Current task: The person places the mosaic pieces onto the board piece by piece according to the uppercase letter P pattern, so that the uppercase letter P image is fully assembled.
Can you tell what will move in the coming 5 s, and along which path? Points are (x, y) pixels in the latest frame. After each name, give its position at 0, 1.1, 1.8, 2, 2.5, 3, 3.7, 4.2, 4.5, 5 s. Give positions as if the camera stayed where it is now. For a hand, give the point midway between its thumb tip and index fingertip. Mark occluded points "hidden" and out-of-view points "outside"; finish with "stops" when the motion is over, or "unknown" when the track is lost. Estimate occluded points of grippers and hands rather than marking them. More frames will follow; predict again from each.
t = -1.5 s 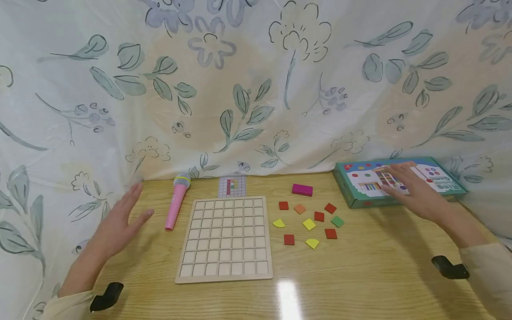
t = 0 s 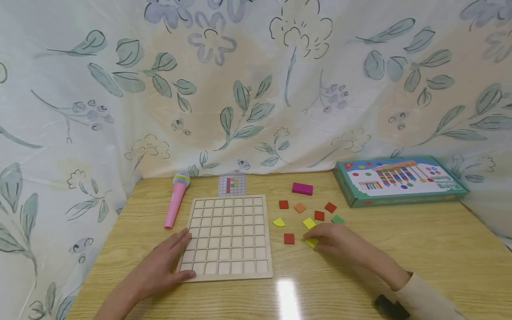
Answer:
yellow quarter-circle tile: (311, 242) (286, 223) (249, 209) (243, 209) (237, 210) stops
right hand: (313, 245) (285, 222) (245, 207) (239, 205) (234, 207) (240, 204) (298, 206) (297, 207) (298, 208) (294, 205)

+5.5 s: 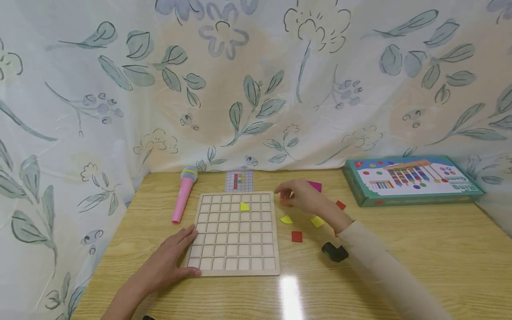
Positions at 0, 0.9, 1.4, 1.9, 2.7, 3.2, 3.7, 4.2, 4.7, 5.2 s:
orange square tile: (285, 201) (235, 203) (235, 207) stops
red square tile: (292, 202) (292, 202) (292, 202) (291, 202) (291, 202) (292, 203) (270, 200) (234, 201) (225, 207) (224, 208)
right hand: (280, 200) (231, 202) (232, 204) (256, 198) (289, 201) (290, 200) (266, 197) (232, 199) (222, 203) (223, 206)

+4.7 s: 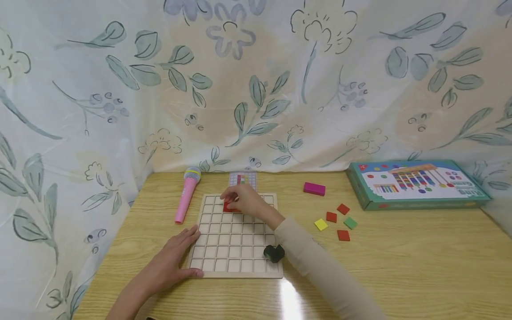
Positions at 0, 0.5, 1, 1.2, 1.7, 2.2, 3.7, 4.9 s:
red square tile: (343, 209) (343, 209) (343, 209) (343, 209) (343, 209) (344, 206) (287, 203) (227, 214)
right hand: (225, 204) (226, 206) (255, 206) (282, 204) (336, 203) (341, 208) (287, 200) (223, 211)

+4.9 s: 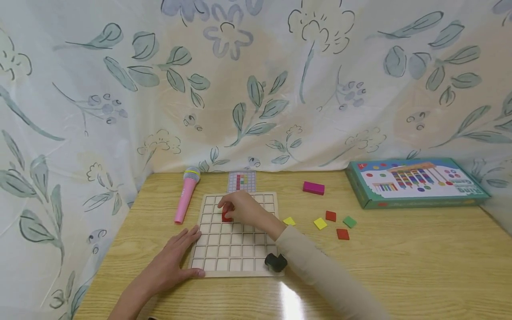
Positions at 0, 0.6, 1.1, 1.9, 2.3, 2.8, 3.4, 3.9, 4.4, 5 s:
red square tile: (330, 216) (330, 216) (330, 216) (330, 216) (330, 215) (331, 216) (321, 212) (292, 213) (261, 217) (225, 223)
right hand: (223, 213) (224, 214) (246, 205) (326, 210) (330, 214) (330, 213) (320, 209) (290, 210) (257, 215) (223, 222)

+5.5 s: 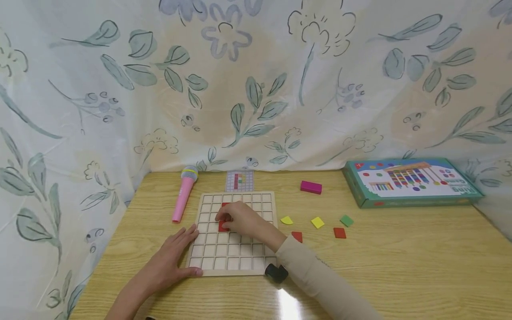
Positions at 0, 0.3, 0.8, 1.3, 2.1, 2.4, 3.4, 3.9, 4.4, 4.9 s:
red square tile: (298, 236) (298, 236) (298, 236) (298, 236) (298, 241) (295, 241) (228, 228) (222, 234) (222, 237) (222, 238)
right hand: (219, 224) (220, 225) (241, 216) (284, 223) (295, 237) (290, 237) (225, 228) (217, 231) stops

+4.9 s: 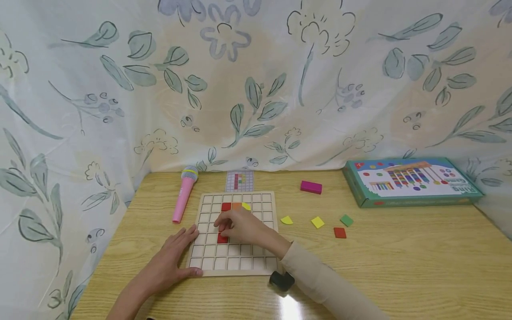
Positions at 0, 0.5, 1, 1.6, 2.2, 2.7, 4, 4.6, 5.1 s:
red square tile: (340, 232) (340, 232) (340, 232) (341, 233) (316, 234) (280, 233) (221, 250) stops
right hand: (220, 232) (280, 221) (333, 227) (336, 234) (315, 230) (276, 230) (216, 245) (226, 244) (304, 217)

